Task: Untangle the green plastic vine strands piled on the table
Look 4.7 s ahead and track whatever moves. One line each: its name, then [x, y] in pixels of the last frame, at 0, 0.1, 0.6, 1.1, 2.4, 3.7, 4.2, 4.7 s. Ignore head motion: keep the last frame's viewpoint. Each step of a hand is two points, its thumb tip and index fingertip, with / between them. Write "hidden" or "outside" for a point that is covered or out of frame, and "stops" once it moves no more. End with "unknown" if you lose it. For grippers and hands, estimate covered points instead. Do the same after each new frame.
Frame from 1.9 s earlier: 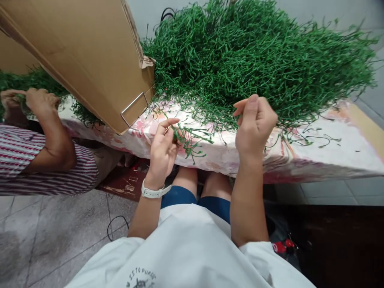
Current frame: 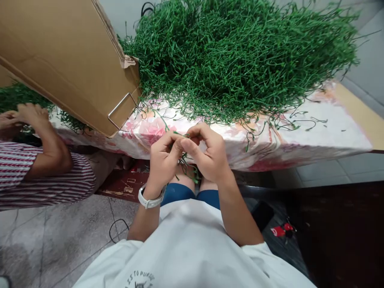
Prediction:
small tangle of green plastic vine strands: [184, 158] [182, 156] [159, 155] [158, 153] [117, 128] [152, 149] [152, 153] [160, 143]
green plastic vine sprig: hidden hidden hidden hidden [250, 140] [275, 132] [255, 112] hidden
left hand: [185, 135]/[183, 149] [188, 137]/[184, 153] [135, 128]/[148, 143] [101, 122]/[148, 141] [156, 139]/[159, 153] [153, 149]/[152, 162] [153, 149]/[153, 160] [159, 142]/[166, 149]
right hand: [183, 141]/[186, 143] [186, 136]/[193, 147] [307, 107]/[279, 131] [199, 116]/[185, 124] [276, 124]/[262, 144] [308, 119]/[280, 139] [263, 103]/[257, 112] [183, 123]/[174, 130]

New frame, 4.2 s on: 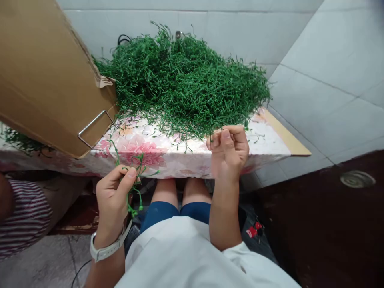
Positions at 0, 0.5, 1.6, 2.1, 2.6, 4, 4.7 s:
small tangle of green plastic vine strands: [133, 174] [141, 163] [171, 166] [174, 168] [176, 167] [148, 159] [142, 157]
curved green plastic vine strands: hidden hidden hidden hidden hidden [214, 162] [218, 182]
left hand: [134, 170]/[134, 181] [140, 163]/[147, 168] [165, 166]/[167, 171] [174, 168]/[167, 175] [171, 168]/[170, 168] [144, 157]/[139, 171] [145, 149]/[139, 160]
right hand: [221, 130]/[219, 135] [163, 145]/[155, 150] [178, 158]/[178, 160] [186, 157]/[182, 160] [187, 158]/[187, 162] [228, 150]/[225, 159] [220, 155]/[212, 163]

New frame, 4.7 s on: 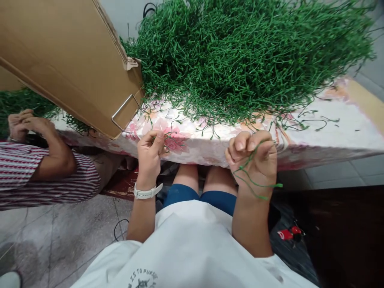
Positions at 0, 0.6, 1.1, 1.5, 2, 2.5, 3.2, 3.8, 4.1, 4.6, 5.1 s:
small tangle of green plastic vine strands: [165, 139] [190, 157] [200, 153] [201, 157] [123, 134] [143, 126] [191, 157] [198, 142] [238, 153] outside outside
curved green plastic vine strands: [255, 174] [212, 179] [226, 179] [225, 191] [296, 171] hidden hidden hidden hidden hidden hidden
left hand: [167, 131]/[162, 142] [180, 151]/[175, 166] [200, 160]/[198, 145] [202, 158]/[189, 177] [120, 131]/[135, 147] [155, 125]/[158, 126] [181, 139]/[200, 149] [162, 137]/[186, 134] [173, 143]/[192, 135] [181, 145]/[186, 143] [182, 143]/[184, 144]
right hand: [263, 140]/[248, 150] [212, 156]/[209, 168] [222, 152]/[217, 165] [204, 172]/[206, 182] [340, 168]/[293, 175] [222, 99]/[221, 96] [219, 136]/[211, 142] [223, 138]/[216, 141] [252, 139]/[241, 139] outside outside

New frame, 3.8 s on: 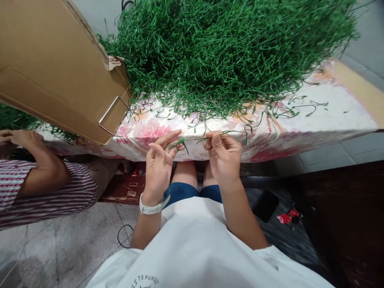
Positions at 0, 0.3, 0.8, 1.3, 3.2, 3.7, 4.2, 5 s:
small tangle of green plastic vine strands: [189, 142] [231, 148] outside outside hidden hidden hidden hidden
left hand: [151, 141]/[176, 134] [163, 146]/[182, 135] [173, 145]/[179, 143] [175, 143]/[177, 144] [162, 60]/[170, 60] [138, 58]/[134, 54] [135, 62]/[131, 57] [163, 64]/[163, 57]
right hand: [214, 135]/[207, 138] [243, 132]/[232, 134] outside outside unknown

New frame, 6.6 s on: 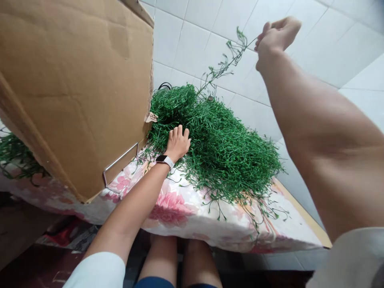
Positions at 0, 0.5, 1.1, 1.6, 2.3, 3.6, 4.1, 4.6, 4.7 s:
long cluster of green plastic vine strands: [236, 77] [287, 62] [214, 148] [218, 159] [229, 160] [225, 165] [229, 165] [222, 163] [222, 162]
left hand: [188, 139]/[186, 130] [191, 136]/[186, 129] [191, 121]/[206, 144] [226, 157]/[213, 153] [234, 159]/[219, 167] [233, 165]/[217, 165] [235, 164]/[223, 168] [231, 161]/[221, 164] [231, 160]/[222, 162]

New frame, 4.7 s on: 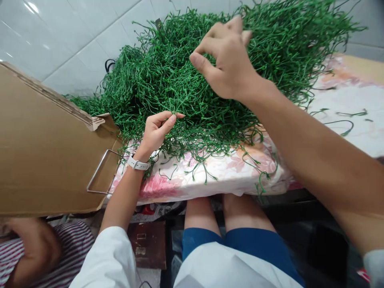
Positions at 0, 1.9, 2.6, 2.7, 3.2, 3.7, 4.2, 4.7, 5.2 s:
long cluster of green plastic vine strands: [175, 124] [167, 127] [169, 128] [166, 128] [167, 132] [165, 135] [166, 132] [164, 136] [156, 133]
left hand: [179, 116]/[183, 121] [170, 109]/[170, 114] [168, 108]/[169, 119] [162, 104]/[165, 117] [170, 107]/[170, 125] [157, 100]/[172, 123] [155, 99]/[167, 126] [164, 102]/[178, 120] [150, 95]/[168, 115]

